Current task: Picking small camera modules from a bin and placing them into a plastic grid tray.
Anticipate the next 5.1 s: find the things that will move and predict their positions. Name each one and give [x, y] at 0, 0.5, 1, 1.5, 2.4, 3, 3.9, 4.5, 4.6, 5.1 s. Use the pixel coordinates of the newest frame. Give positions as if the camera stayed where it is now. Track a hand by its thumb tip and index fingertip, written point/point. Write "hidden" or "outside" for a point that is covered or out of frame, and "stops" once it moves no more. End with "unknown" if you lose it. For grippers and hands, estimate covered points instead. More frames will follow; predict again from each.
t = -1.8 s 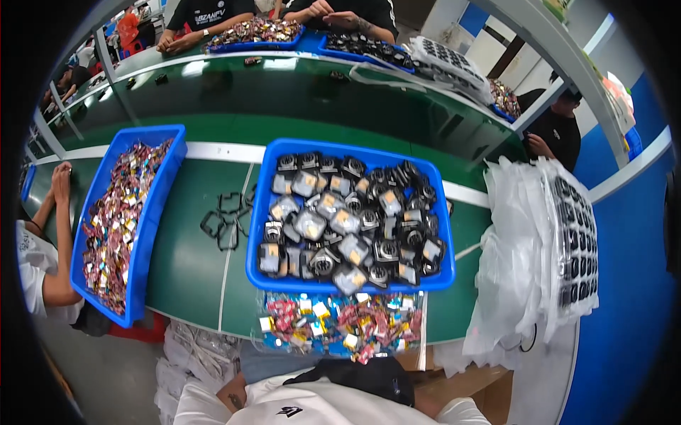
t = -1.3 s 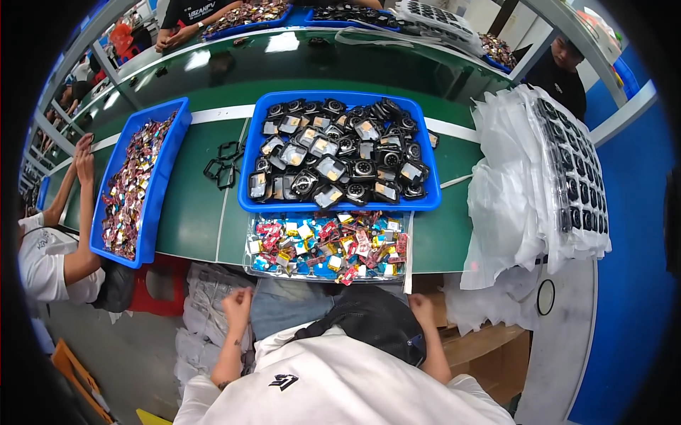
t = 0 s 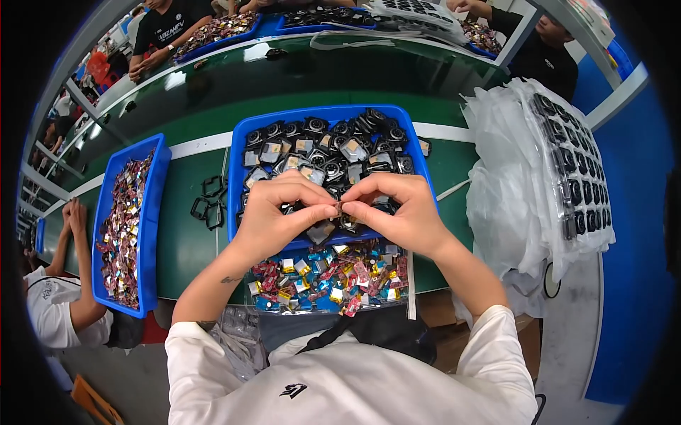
red circuit board with battery: [338, 209] [331, 198] [321, 214] [315, 214] [255, 110] [293, 112] [304, 118] [354, 110] [353, 107] [350, 100]
black square plastic housing: hidden hidden hidden hidden [319, 121] [340, 109] [344, 109] [376, 106] [373, 103] [359, 101]
left hand: [329, 217]/[329, 208] [325, 222]/[318, 214] [336, 243]/[332, 232] [337, 252]/[340, 245] [307, 115]/[304, 119] [329, 120]/[328, 119] [336, 121]/[335, 115] [352, 129]/[353, 128] [349, 126]/[351, 121] [354, 120]/[347, 113]
right hand: [351, 209]/[349, 198] [360, 214]/[355, 200] [355, 228]/[362, 226] [361, 234]/[363, 242] [327, 134]/[327, 122] [355, 128]/[347, 96] [359, 121]/[355, 101] [375, 108]/[381, 93] [374, 111]/[382, 96] [367, 111]/[373, 101]

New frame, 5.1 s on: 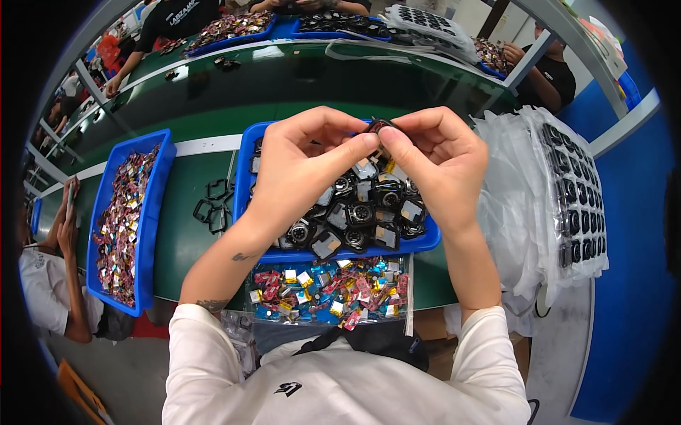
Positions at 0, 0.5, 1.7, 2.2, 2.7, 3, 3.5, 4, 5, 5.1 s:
red circuit board with battery: [377, 127] [255, 109] [248, 110] stops
black square plastic housing: [385, 129] [258, 115] [240, 115] stops
red circuit board with battery: hidden hidden [343, 270] [422, 183] [420, 154] [416, 157] [391, 138] [369, 163] [349, 144] [351, 145]
left hand: [372, 142]/[365, 133] [256, 109]/[238, 109] [325, 274]/[327, 267] [395, 181]/[400, 168] [361, 165]/[394, 153] [366, 179]/[413, 169] [366, 157]/[381, 136] [362, 161]/[367, 148] [377, 150]/[373, 153] [377, 150]/[372, 155]
right hand: [386, 135]/[393, 124] [392, 141]/[385, 127] [353, 235]/[352, 219] [424, 177]/[414, 176] [420, 138]/[418, 139] [423, 136]/[416, 147] [421, 128]/[421, 136] [386, 181]/[401, 172] [412, 151]/[405, 150] [410, 151]/[403, 154]

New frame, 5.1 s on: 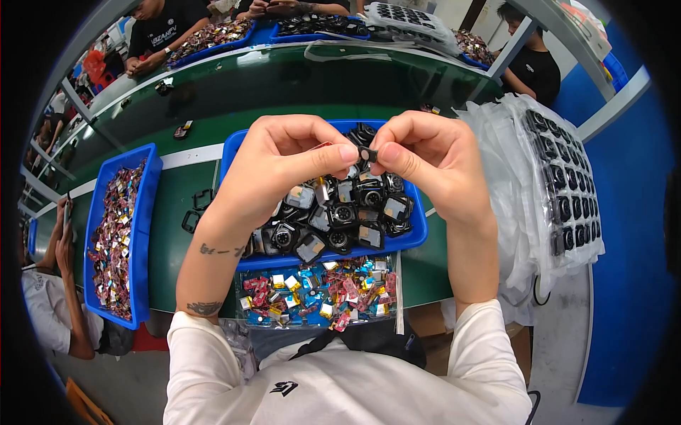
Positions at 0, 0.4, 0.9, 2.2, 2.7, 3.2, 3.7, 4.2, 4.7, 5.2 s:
red circuit board with battery: [321, 148] [308, 133] [303, 130] [326, 132] [353, 128] [275, 87] [251, 115] [228, 126] stops
black square plastic housing: hidden hidden [346, 142] [352, 132] [370, 128] [281, 93] [251, 118] [225, 130] stops
left hand: [348, 151]/[345, 156] [333, 128]/[333, 136] [335, 127]/[335, 132] [334, 129]/[330, 123] [342, 133]/[340, 128] [269, 89]/[267, 90] [242, 108]/[229, 109] [186, 155]/[198, 128] [248, 285]/[269, 274] [306, 288]/[300, 283]
right hand: [381, 149]/[375, 152] [386, 132]/[387, 136] [353, 138]/[348, 127] [363, 124]/[353, 109] [364, 127]/[362, 113] [386, 104]/[382, 90] [379, 117]/[375, 111] [364, 122]/[360, 116] [328, 187]/[328, 175] [327, 227]/[324, 210]

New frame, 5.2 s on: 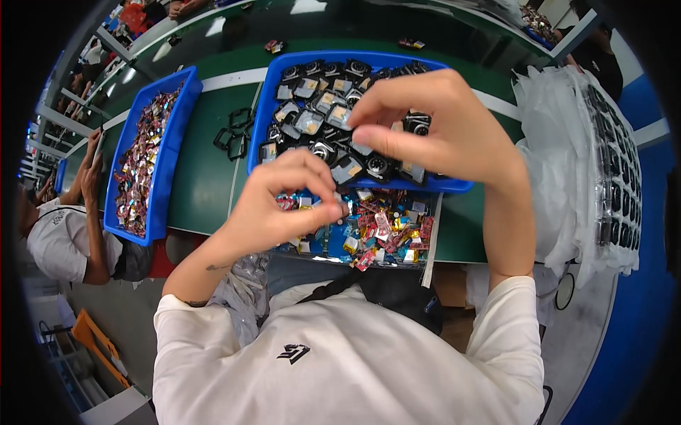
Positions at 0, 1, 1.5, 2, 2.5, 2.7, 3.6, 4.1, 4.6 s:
red circuit board with battery: [343, 207] [407, 79] [397, 69] [377, 65] [376, 61] [379, 66] [351, 39] [358, 46] [409, 38]
left hand: [333, 212]/[328, 205] [384, 48]/[384, 51] [406, 60]/[398, 51] [413, 72]/[403, 64] [409, 66]/[400, 66] [411, 67]/[406, 67] [389, 28]/[391, 31] [391, 37]/[393, 36] [396, 29]/[397, 31]
right hand: [367, 137]/[367, 120] [432, 61]/[429, 68] [424, 63]/[427, 59] [437, 57]/[437, 55] [442, 40]/[432, 62] [425, 44]/[426, 62] [428, 38]/[428, 27] [408, 50]/[406, 30] [441, 33]/[444, 26]

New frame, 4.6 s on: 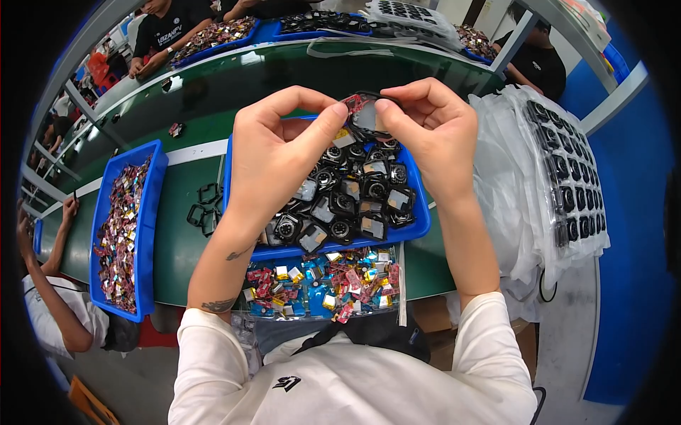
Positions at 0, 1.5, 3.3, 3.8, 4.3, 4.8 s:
red circuit board with battery: [352, 105] [364, 115] [345, 108] stops
black square plastic housing: [371, 115] [386, 109] [341, 107] stops
red circuit board with battery: hidden hidden hidden hidden [367, 204] [345, 151]
left hand: [339, 108]/[340, 108] [358, 127]/[356, 125] [416, 132]/[414, 127] [336, 258]/[345, 249] [348, 209]/[347, 204] [341, 158]/[338, 151]
right hand: [380, 102]/[382, 93] [389, 107]/[389, 89] [506, 80]/[493, 74] [458, 90]/[441, 79] [375, 209]/[366, 181] [371, 164]/[372, 147]

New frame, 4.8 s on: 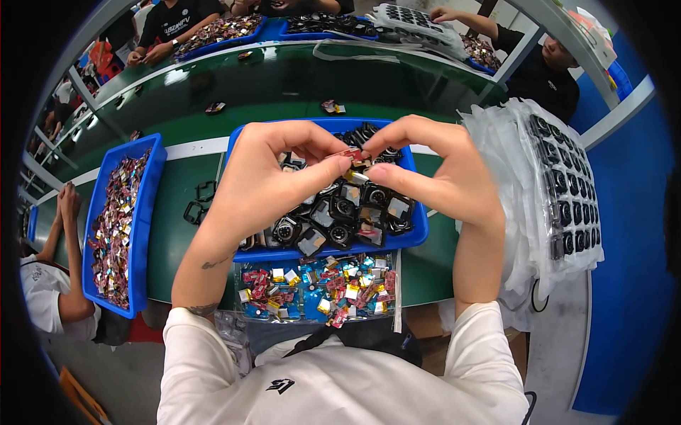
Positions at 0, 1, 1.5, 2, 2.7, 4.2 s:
red circuit board with battery: [352, 157] [358, 153] [365, 178] [372, 170] [336, 166] [295, 135]
left hand: [348, 164]/[344, 157] [347, 155]/[345, 148] [359, 181]/[356, 174] [352, 178]/[375, 156] [348, 170]/[346, 161] [329, 140]/[332, 136]
right hand: [377, 172]/[378, 155] [374, 157]/[376, 145] [399, 146]/[405, 141] [383, 154]/[383, 156] [376, 149]/[381, 142] [351, 201]/[339, 183]

